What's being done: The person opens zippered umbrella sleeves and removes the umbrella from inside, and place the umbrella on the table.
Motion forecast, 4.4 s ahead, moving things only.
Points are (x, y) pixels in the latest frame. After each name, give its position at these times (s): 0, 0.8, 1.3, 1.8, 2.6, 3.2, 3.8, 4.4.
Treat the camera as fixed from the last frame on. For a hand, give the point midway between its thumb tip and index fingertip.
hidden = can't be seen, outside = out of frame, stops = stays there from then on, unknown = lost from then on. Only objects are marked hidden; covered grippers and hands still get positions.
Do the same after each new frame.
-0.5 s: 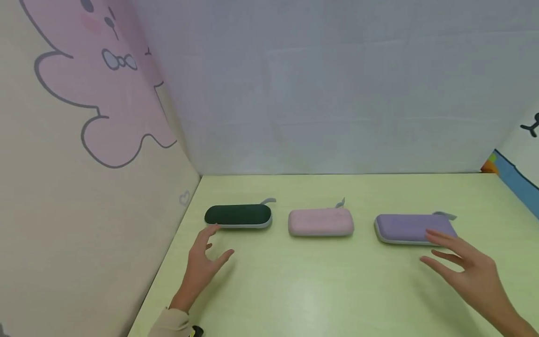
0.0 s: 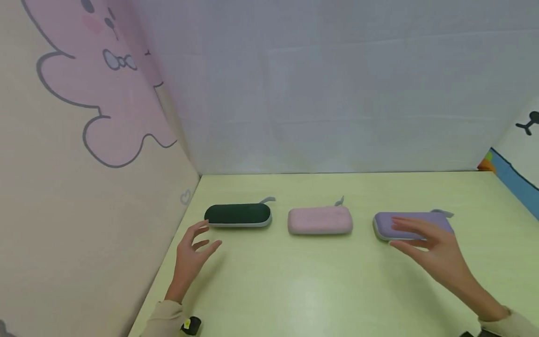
left hand: (213, 231) (204, 218) (208, 214) (212, 212) (215, 214) stops
right hand: (393, 231) (336, 211) (311, 203) (291, 199) (273, 200) (264, 201) stops

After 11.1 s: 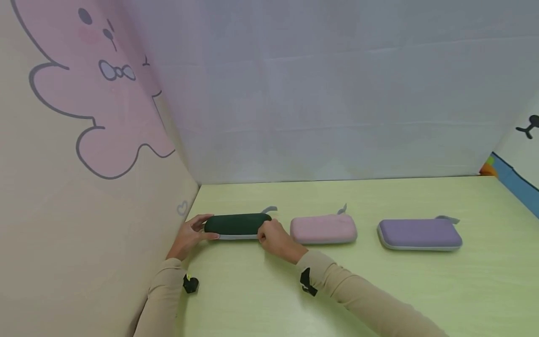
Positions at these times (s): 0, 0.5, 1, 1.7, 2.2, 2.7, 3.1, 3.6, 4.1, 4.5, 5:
right hand: (265, 237) (264, 237) (260, 238) (255, 239) (253, 239) (250, 238) (244, 240) (237, 244) (234, 245) (229, 243) (227, 244)

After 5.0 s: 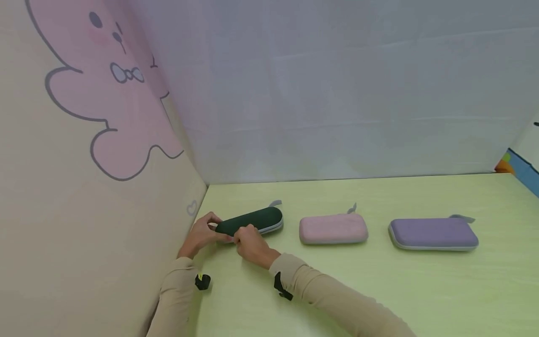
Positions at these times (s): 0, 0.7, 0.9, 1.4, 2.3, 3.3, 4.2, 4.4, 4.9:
left hand: (226, 231) (228, 234) (228, 235) (229, 237) (234, 241) (243, 242) (244, 224) (243, 224) (240, 218)
right hand: (237, 244) (241, 242) (242, 242) (244, 243) (250, 246) (259, 252) (259, 259) (260, 260) (265, 257)

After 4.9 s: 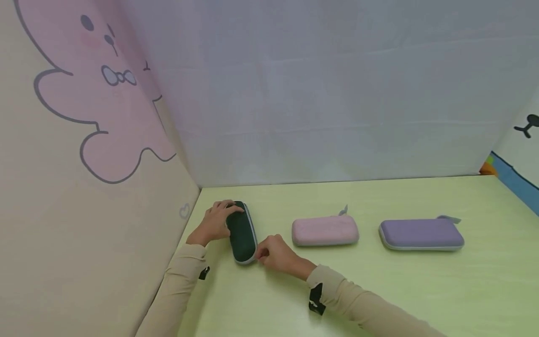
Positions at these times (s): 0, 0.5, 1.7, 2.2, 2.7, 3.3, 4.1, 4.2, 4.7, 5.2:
left hand: (233, 221) (234, 219) (219, 232) (217, 235) stops
right hand: (257, 259) (267, 257) (277, 248) (276, 245) (276, 245) (275, 247) (267, 249) stops

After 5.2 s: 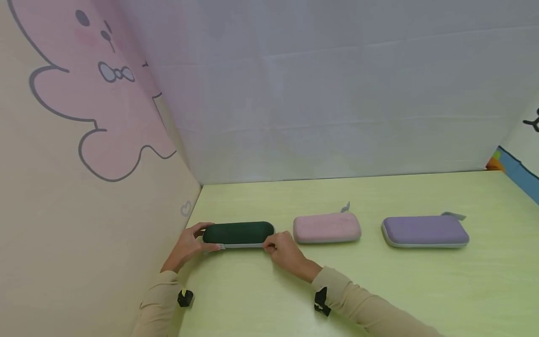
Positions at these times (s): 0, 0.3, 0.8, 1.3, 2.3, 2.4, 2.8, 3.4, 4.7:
dark green zippered umbrella case: (238, 235) (239, 234) (239, 234) (240, 234) (240, 233) (240, 234) (241, 234) (241, 234) (238, 248)
left hand: (216, 235) (217, 235) (216, 234) (217, 235) (217, 235) (217, 235) (217, 235) (218, 235) (207, 244)
right hand: (264, 247) (263, 249) (264, 248) (256, 247) (232, 252) (231, 252) (226, 253) (226, 253) (267, 229)

